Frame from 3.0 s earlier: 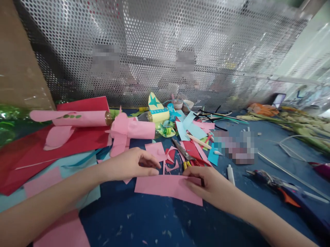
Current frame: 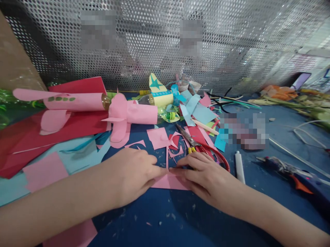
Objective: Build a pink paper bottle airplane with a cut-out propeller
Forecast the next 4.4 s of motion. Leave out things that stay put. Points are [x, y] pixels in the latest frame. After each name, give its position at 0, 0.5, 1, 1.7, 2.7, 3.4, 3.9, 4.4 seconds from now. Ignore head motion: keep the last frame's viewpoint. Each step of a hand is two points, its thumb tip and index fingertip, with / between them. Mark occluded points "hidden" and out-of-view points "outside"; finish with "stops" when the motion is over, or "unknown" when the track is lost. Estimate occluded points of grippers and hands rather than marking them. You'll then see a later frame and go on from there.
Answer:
pink paper strip: [169, 180] [170, 180] [168, 181] [173, 177] [175, 150] [162, 151] [154, 139] [155, 137]
scissors with yellow and red handles: [193, 147] [193, 147] [193, 147] [193, 147] [193, 147] [192, 147] [194, 148] [207, 148]
left hand: [152, 177]/[164, 178] [145, 176]/[142, 184] [142, 167]/[139, 175] [165, 168]/[160, 177] [148, 124]/[150, 129] [166, 142]/[169, 145] [156, 132]/[162, 135] [162, 140]/[167, 134]
right hand: [185, 176]/[170, 176] [202, 176]/[190, 181] [196, 175]/[193, 181] [187, 168]/[192, 176] [199, 150]/[209, 159] [195, 156]/[198, 156] [201, 155]/[206, 156] [201, 174]/[197, 162]

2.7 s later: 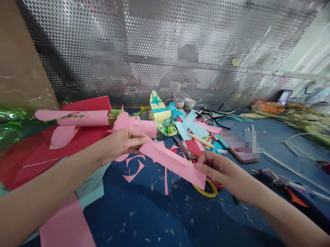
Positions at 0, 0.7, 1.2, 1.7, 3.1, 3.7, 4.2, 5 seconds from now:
pink paper strip: [173, 163] [162, 163] [155, 153] [156, 151] [177, 206] [173, 183] [176, 189] [164, 159]
scissors with yellow and red handles: [192, 162] [191, 160] [192, 160] [202, 160] [203, 162] [200, 166] [200, 171] [204, 159]
left hand: [150, 139]/[151, 144] [166, 155]/[169, 157] [157, 145]/[162, 149] [162, 154]/[166, 148] [182, 217]/[165, 216] [181, 177]/[179, 181] [180, 168]/[179, 166] [154, 138]/[152, 140]
right hand: [194, 162]/[204, 171] [193, 168]/[196, 168] [199, 168]/[204, 169] [195, 184]/[194, 174] [182, 179]/[193, 171] [182, 183]/[193, 172] [180, 191]/[190, 177] [187, 176]/[195, 166]

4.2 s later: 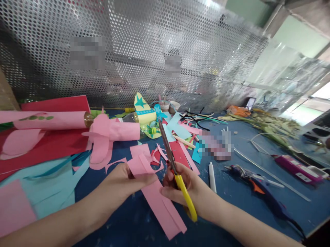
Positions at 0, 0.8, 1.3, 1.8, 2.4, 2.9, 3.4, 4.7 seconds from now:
pink paper strip: [156, 195] [145, 165] [153, 163] [149, 159] [145, 162] [145, 165] [145, 165] [145, 169]
scissors with yellow and red handles: [176, 175] [180, 163] [185, 160] [182, 161] [180, 161] [176, 163] [176, 163] [186, 144]
left hand: [160, 173]/[161, 171] [136, 142]/[134, 145] [147, 154]/[146, 148] [149, 159]/[153, 157] [148, 160]/[148, 160] [150, 164]/[151, 165] [150, 165]/[150, 165] [151, 166]/[153, 157]
right hand: [159, 197]/[170, 181] [166, 180]/[176, 170] [170, 165]/[179, 165] [168, 170]/[177, 168] [182, 167]/[189, 167] [176, 141]/[184, 131] [167, 130]/[168, 125] [172, 166]/[183, 162]

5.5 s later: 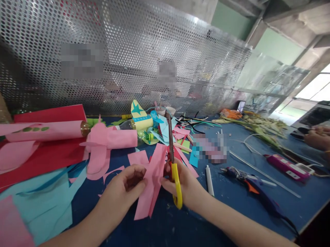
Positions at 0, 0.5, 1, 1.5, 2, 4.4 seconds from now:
pink paper strip: [152, 181] [151, 182] [147, 173] [128, 143] [111, 132] [116, 139]
scissors with yellow and red handles: [173, 165] [171, 162] [168, 170] [176, 172] [165, 204] hidden
left hand: [149, 181]/[149, 178] [156, 182]/[157, 179] [153, 174]/[154, 168] [137, 152]/[136, 157] [124, 141]/[125, 150] [130, 150]/[135, 151]
right hand: [159, 183]/[168, 173] [155, 179]/[167, 168] [153, 188]/[164, 172] [179, 183]/[166, 192] [159, 240]/[154, 222] unknown

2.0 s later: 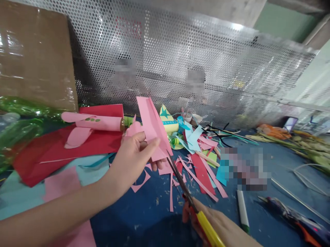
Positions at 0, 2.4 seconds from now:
pink paper strip: [154, 129] [158, 136]
left hand: [165, 139]/[163, 147] [171, 148]/[172, 150]

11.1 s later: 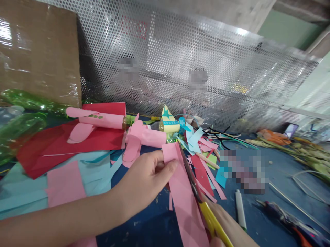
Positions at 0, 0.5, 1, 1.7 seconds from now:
pink paper strip: [184, 196] [184, 196] [184, 198] [177, 184]
scissors with yellow and red handles: [201, 202] [202, 203] [200, 186] [199, 175]
left hand: [177, 160]/[164, 175] [179, 162]/[166, 177] [181, 164]/[171, 178] [174, 161]/[178, 168]
right hand: outside/[177, 189] [213, 235]/[172, 191] unknown

